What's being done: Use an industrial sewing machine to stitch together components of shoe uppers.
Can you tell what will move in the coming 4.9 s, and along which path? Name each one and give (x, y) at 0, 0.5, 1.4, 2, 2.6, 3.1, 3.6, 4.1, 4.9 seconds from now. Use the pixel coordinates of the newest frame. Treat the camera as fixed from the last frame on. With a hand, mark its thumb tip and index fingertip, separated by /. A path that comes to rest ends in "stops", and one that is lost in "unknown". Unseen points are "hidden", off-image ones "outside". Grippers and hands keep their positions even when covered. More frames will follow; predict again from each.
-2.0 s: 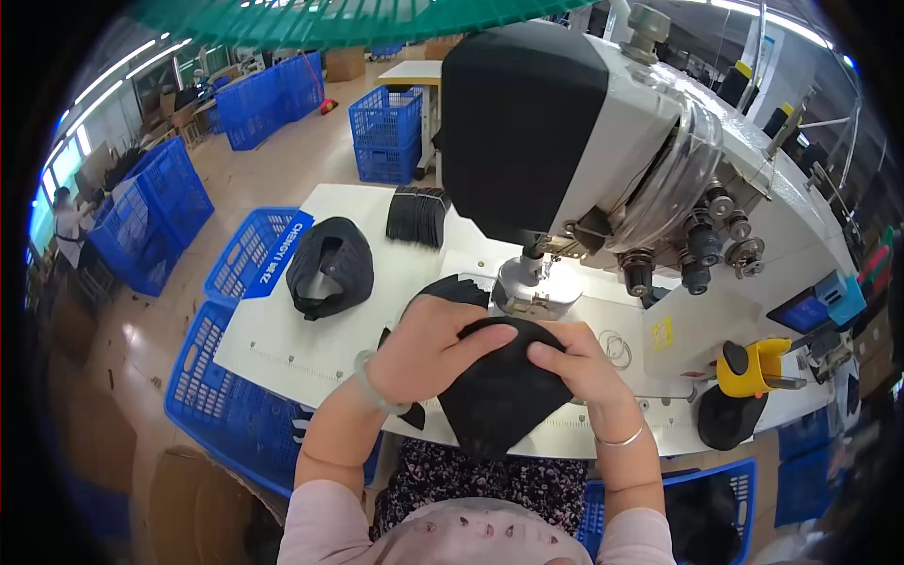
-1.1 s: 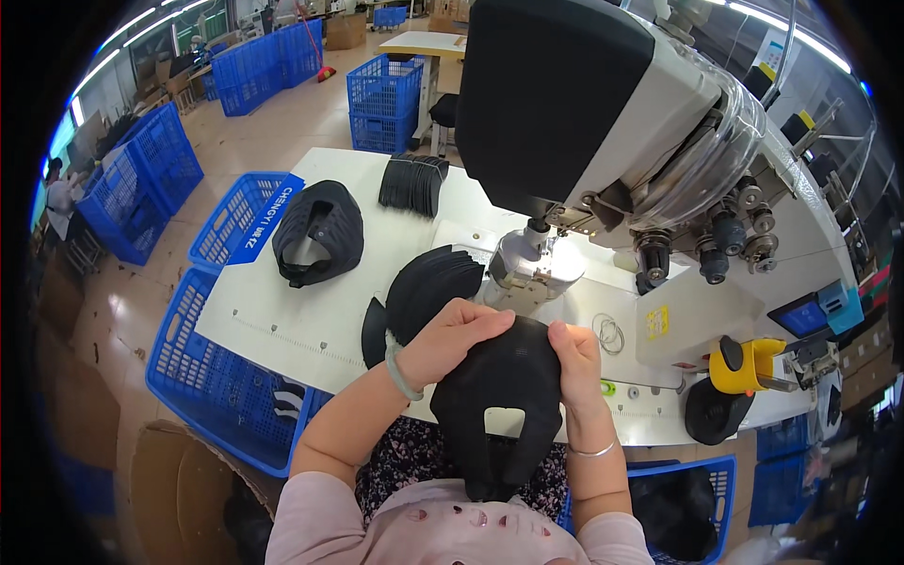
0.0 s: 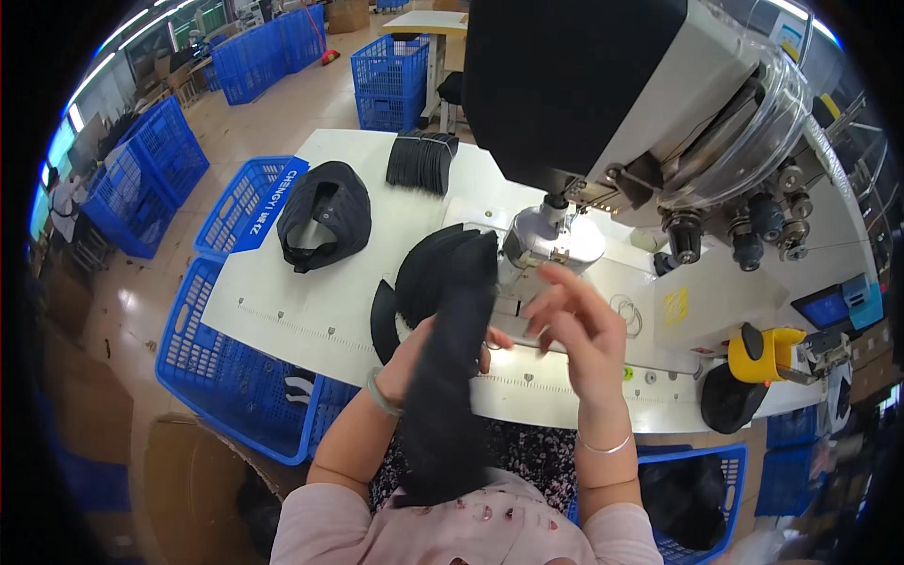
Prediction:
black shoe upper: (449, 379) (462, 399) (457, 387) (453, 383) (328, 218) (324, 195) stops
green-handled thread snips: (627, 373) (627, 373) (627, 373) (627, 373) (594, 367) (604, 356) (537, 312) (497, 225) hidden
silver bobbin cover: (533, 232) (533, 232) (533, 232) (533, 232) (533, 232) (536, 234) (468, 237) (476, 242) (476, 242)
left hand: (459, 344)/(495, 314) (474, 399)/(531, 371) (471, 404)/(548, 391) (473, 402)/(547, 398) (309, 189)/(288, 179) (506, 268)/(510, 201) (473, 269)/(472, 204) (487, 246)/(504, 216) (485, 217)/(487, 205)
right hand: (571, 309)/(536, 279) (522, 321)/(514, 326) (522, 332)/(520, 342) (526, 327)/(524, 346) (605, 390)/(606, 368) (606, 362)/(606, 352) (550, 324)/(546, 310) (557, 320)/(557, 295) (860, 378)/(867, 370)

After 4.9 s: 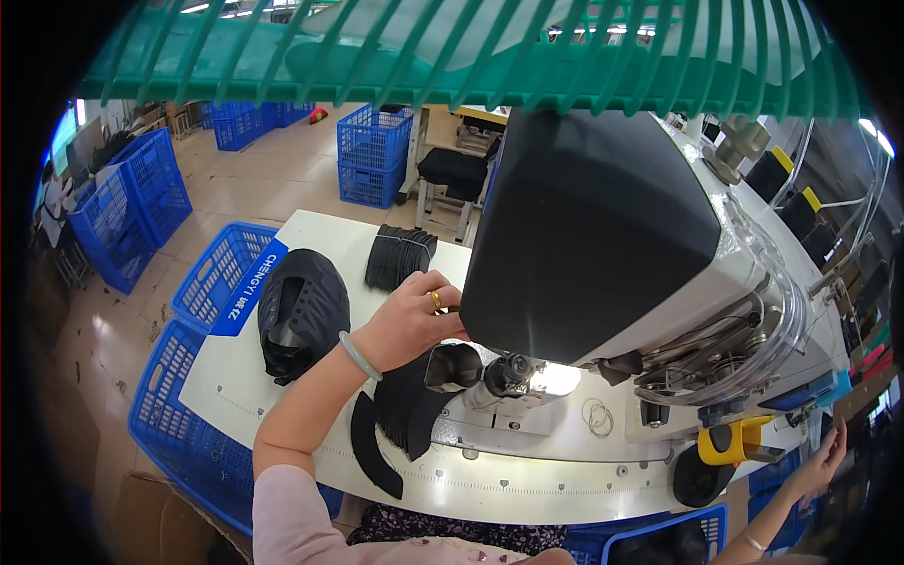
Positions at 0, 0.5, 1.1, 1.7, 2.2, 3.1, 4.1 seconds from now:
green-handled thread snips: hidden hidden hidden (477, 343) (487, 346) (485, 341) (463, 422)
silver bobbin cover: (559, 379) (559, 379) (559, 379) (559, 379) (559, 379) (559, 379) (583, 384)
left hand: (461, 336)/(464, 326) (459, 338)/(463, 328) (469, 338)/(477, 324) (471, 336)/(477, 322) (474, 341)/(479, 328) (472, 334)/(462, 317) (440, 407)/(469, 396)
right hand: (833, 432)/(841, 421) (835, 406)/(841, 401) (824, 396)/(822, 389) (826, 394)/(820, 391) (826, 395)/(821, 390) (828, 396)/(821, 392) (597, 374)/(587, 359)

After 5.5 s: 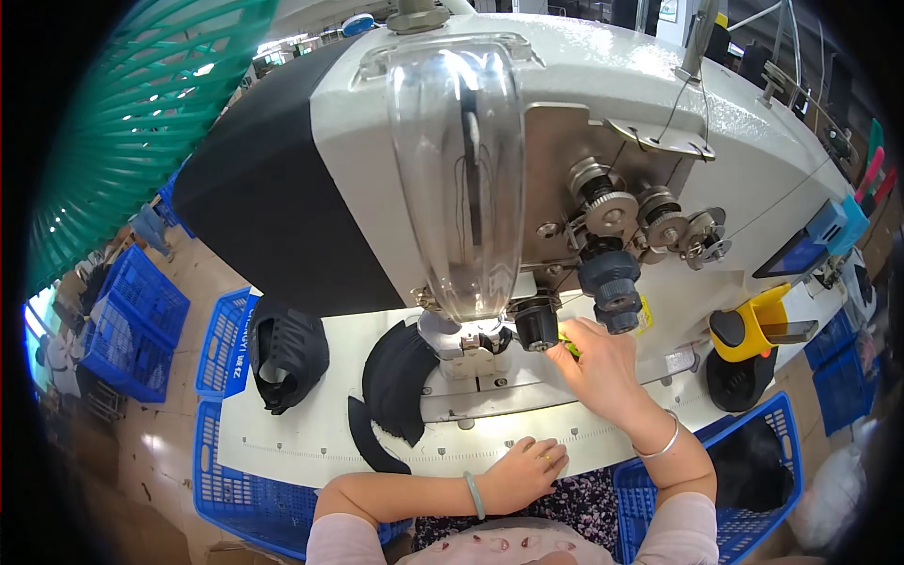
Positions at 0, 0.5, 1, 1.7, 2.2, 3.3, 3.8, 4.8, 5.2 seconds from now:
green-handled thread snips: (568, 345) (562, 343) (566, 335) (573, 324) (551, 352) (564, 339) (512, 490) (519, 491) (536, 473)
curved black fabric strip: (366, 441) (366, 441) (366, 441) (366, 441) (366, 441) (401, 485) (471, 459) (476, 475) (484, 484)
silver bobbin cover: hidden hidden hidden (541, 343) (494, 315) stops
left hand: (548, 494)/(565, 458) (544, 482)/(563, 457) (543, 480)/(562, 458) (541, 478)/(562, 454) (547, 476)/(563, 453) (392, 439)/(391, 428) (463, 453)/(457, 449) (465, 462)/(459, 459) (464, 462)/(457, 461)
right hand: (538, 347)/(559, 344) (542, 349)/(571, 347) (559, 341)/(569, 347) (561, 344)/(583, 342) (531, 364)/(540, 356) (574, 350)/(571, 339) (498, 459)/(500, 467) (504, 459)/(504, 465) (521, 442)/(519, 452)

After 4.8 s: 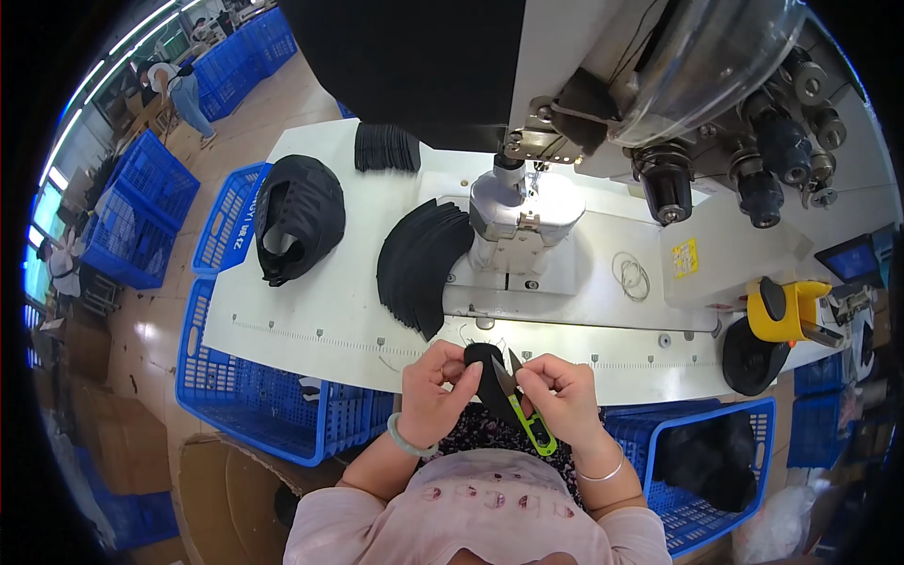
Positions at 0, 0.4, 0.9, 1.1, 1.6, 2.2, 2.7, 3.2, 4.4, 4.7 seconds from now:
green-handled thread snips: (528, 412) (550, 396) (545, 400) hidden hidden hidden hidden (540, 360) hidden hidden
curved black fabric strip: (492, 384) (498, 396) (498, 401) (504, 411) (455, 396) (492, 419) stops
left hand: (478, 367)/(472, 363) (476, 367)/(469, 365) (478, 370)/(473, 364) (484, 373)/(480, 367) (435, 351)/(435, 342) (476, 373)/(479, 364) (478, 372)/(485, 365) (487, 374)/(491, 369) stops
right hand: (520, 372)/(518, 380) (542, 358)/(536, 368) (543, 356)/(537, 365) (513, 371)/(519, 360) (600, 372)/(603, 368) (528, 341)/(523, 345) (538, 341)/(537, 347) (513, 353)/(517, 348) (516, 353)/(525, 352) (552, 323)/(553, 322)

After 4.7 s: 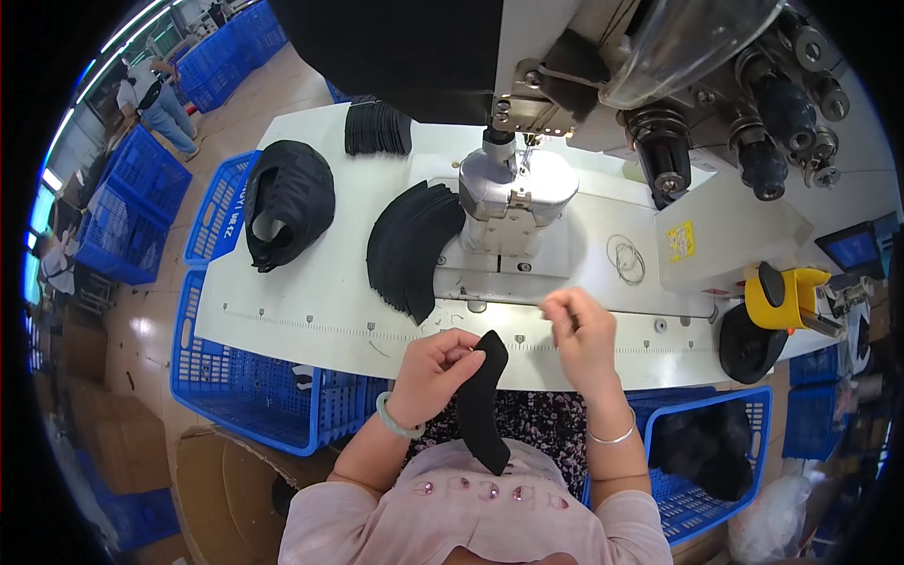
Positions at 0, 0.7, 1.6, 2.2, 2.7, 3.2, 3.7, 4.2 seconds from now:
green-handled thread snips: hidden (535, 365) (521, 416) (515, 367) (545, 349) (523, 377) (526, 360) (515, 365)
curved black fabric strip: (479, 405) (477, 394) (481, 370) (482, 370) (486, 398) (475, 407) (484, 390) (488, 384)
left hand: (481, 359)/(486, 349) (465, 336)/(471, 322) (471, 345)/(463, 327) (470, 347)/(461, 329) (463, 344)/(464, 328) (464, 343)/(468, 329) (469, 348)/(466, 333) (476, 351)/(474, 334)
right hand: (546, 306)/(548, 305) (495, 368)/(494, 362) (498, 374)/(504, 375) (497, 362)/(504, 346) (517, 341)/(516, 337) (487, 374)/(487, 362) (494, 357)/(499, 354) (495, 361)/(503, 352)

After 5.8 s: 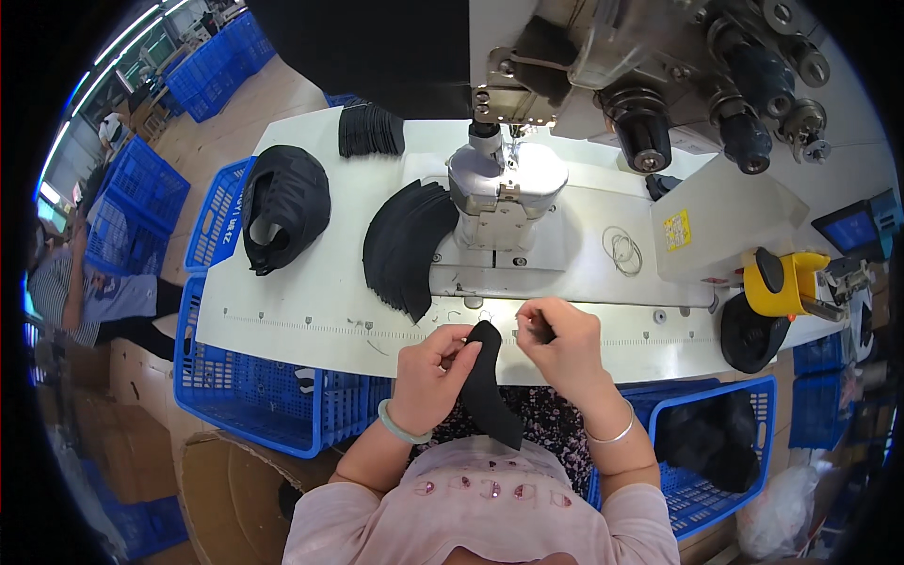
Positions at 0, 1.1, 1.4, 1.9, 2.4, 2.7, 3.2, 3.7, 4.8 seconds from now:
green-handled thread snips: (541, 332) (573, 291) stops
curved black fabric strip: (483, 391) (459, 429) (449, 384) (462, 376) (412, 360) (381, 345) (359, 290) (413, 339) (420, 319)
black shoe upper: (751, 336) (751, 336) (751, 336) (756, 341) (783, 444) (516, 374) (504, 219) (516, 227) (523, 220)
left hand: (475, 348)/(475, 333) (455, 402)/(472, 396) (441, 348)/(452, 329) (452, 335)/(452, 304) (419, 315)/(444, 281) (392, 303)/(405, 259) (391, 260)/(395, 203) (470, 247)/(495, 204) (484, 232)/(503, 196)
right hand: (511, 332)/(521, 322) (548, 426)/(540, 411) (748, 356)/(769, 341) (787, 346)/(788, 349) (763, 399)/(780, 392) (566, 351)/(542, 334) (594, 250)/(553, 220) (593, 259)/(551, 219) (602, 260)/(562, 221)

